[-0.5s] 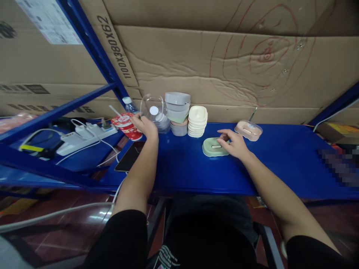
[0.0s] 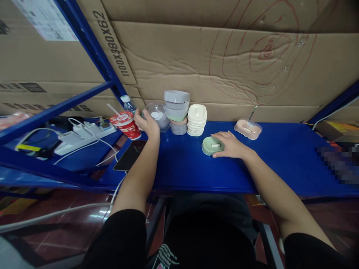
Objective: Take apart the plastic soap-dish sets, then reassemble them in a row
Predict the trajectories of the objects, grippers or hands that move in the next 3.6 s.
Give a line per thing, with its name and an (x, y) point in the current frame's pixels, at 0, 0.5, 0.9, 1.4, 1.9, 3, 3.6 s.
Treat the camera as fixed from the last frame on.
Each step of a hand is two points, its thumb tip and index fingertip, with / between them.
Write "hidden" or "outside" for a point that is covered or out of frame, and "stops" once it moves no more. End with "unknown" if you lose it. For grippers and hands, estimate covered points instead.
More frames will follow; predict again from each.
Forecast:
green slotted soap tray: (213, 146) (213, 143) (214, 141) (212, 126) (174, 80) (177, 89) (177, 89)
cream soap-dish base: hidden hidden (214, 151) (214, 151) (214, 151) (214, 140) (203, 109)
left hand: (143, 112)/(139, 109) (210, 152)/(211, 135) (208, 157)/(215, 131) (208, 140)/(204, 127) (179, 92)/(161, 78) (208, 150)/(210, 138) (203, 121)/(199, 116)
right hand: (212, 156)/(210, 136) (211, 155)/(210, 132) (211, 153)/(211, 131) (214, 141)/(223, 115) (212, 145)/(212, 127) (214, 154)/(213, 126) (235, 128)/(242, 116)

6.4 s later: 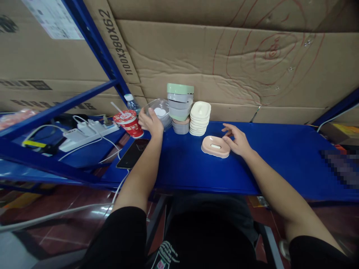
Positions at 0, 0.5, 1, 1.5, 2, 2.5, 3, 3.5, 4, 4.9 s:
pink slotted soap tray: (215, 146) (215, 146) (215, 146) (214, 146) (214, 143) (211, 146) (213, 139) (214, 134) (167, 75) (182, 83)
left hand: (148, 111)/(143, 109) (148, 111)/(146, 110) (148, 110)/(150, 111) (147, 110)/(147, 109) (204, 143)/(203, 132) (204, 157)/(210, 135) (204, 150)/(208, 133) (206, 145)/(205, 126) (174, 90)/(149, 72) (189, 87)/(170, 72)
right hand: (222, 138)/(222, 124) (222, 138)/(219, 127) (215, 151)/(213, 134) (217, 161)/(213, 133) (216, 156)/(211, 133) (214, 157)/(207, 136) (215, 151)/(213, 129) (224, 149)/(227, 118) (216, 147)/(217, 124) (213, 157)/(210, 137)

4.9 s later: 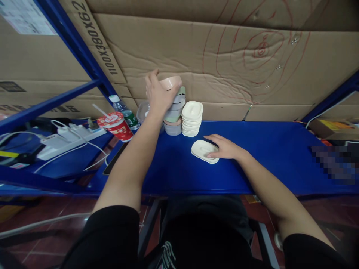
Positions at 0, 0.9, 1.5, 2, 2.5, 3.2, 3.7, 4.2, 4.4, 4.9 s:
cream soap-dish base: (205, 151) (205, 148) (202, 133) (195, 105) (194, 108) (194, 108) (194, 108) (194, 108) (194, 108) (209, 100)
left hand: (179, 87)/(157, 71) (202, 155)/(202, 147) (190, 135)/(194, 128) (195, 139)/(195, 133) (197, 142)/(197, 136) (197, 150)/(197, 143) (195, 152)/(195, 144) stops
right hand: (206, 158)/(203, 137) (209, 160)/(203, 142) (211, 143)/(212, 138) (195, 115)/(198, 113) (193, 117)/(194, 114) (214, 132)/(216, 129) (209, 139)/(208, 135) (197, 122)/(201, 107) (193, 119)/(196, 109) (208, 116)/(211, 108)

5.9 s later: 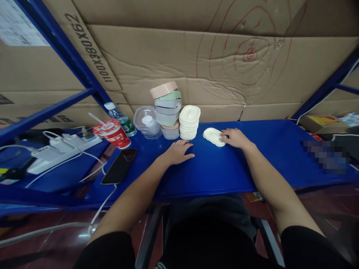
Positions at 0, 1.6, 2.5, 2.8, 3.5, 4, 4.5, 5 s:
pink slotted soap tray: (164, 90) hidden (205, 140) (204, 143) (204, 150) stops
cream soap-dish base: (215, 137) (207, 140) (203, 155) (203, 155) hidden hidden hidden hidden
right hand: (220, 139)/(219, 137) (211, 145)/(205, 140) (216, 129)/(212, 132) (211, 138)/(209, 136) (210, 140)/(209, 143) stops

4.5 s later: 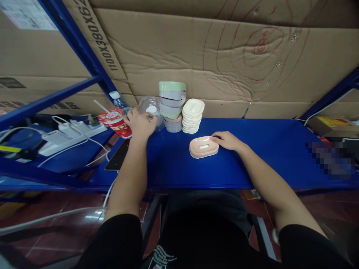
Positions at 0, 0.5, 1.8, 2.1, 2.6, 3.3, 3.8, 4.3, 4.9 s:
pink slotted soap tray: (204, 146) (204, 146) (204, 146) (204, 146) (204, 146) (204, 147) (207, 147) (238, 123) (256, 128)
clear plastic lid: (150, 109) (149, 110) (204, 130) (206, 134) (204, 143) (204, 142) (207, 143) (239, 120) (257, 124)
left hand: (156, 118)/(154, 118) (156, 115)/(153, 116) (185, 123)/(186, 130) (193, 129)/(194, 126) (193, 138)/(193, 144) (195, 137)/(193, 143) (198, 139)/(193, 147) (198, 143)/(195, 143) (196, 139)/(194, 139)
right hand: (211, 138)/(209, 140) (210, 138)/(209, 140) (213, 134)/(212, 122) (215, 127)/(220, 139) (209, 136)/(217, 148) (209, 135)/(218, 146) (203, 148)/(202, 143) (223, 130)/(225, 125) (252, 122)/(257, 123)

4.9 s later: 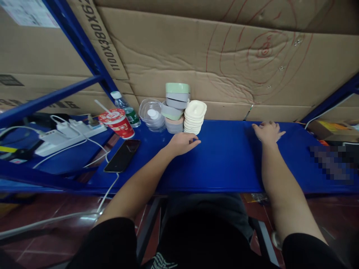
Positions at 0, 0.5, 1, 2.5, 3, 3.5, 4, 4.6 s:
green slotted soap tray: (178, 87) (178, 87) (178, 87) (207, 127) (206, 144) stops
pink slotted soap tray: (259, 130) (275, 134) stops
cream soap-dish base: (196, 109) (196, 109) (196, 109) (196, 109) (196, 109) (197, 110) (220, 116) (202, 165)
clear plastic lid: (260, 127) (275, 131) stops
left hand: (199, 141)/(196, 141) (158, 116)/(153, 113) (160, 116)/(154, 111) (204, 143)/(197, 130) (205, 153)/(204, 142) (191, 107)/(179, 90) (182, 106)/(168, 87) (201, 141)/(200, 137)
right hand: (254, 124)/(258, 125) (232, 126)/(235, 121) (218, 139)/(218, 129) (216, 139)/(217, 125) (213, 122)/(211, 113) (206, 117)/(199, 116) (228, 123)/(222, 119) (209, 170)/(203, 168)

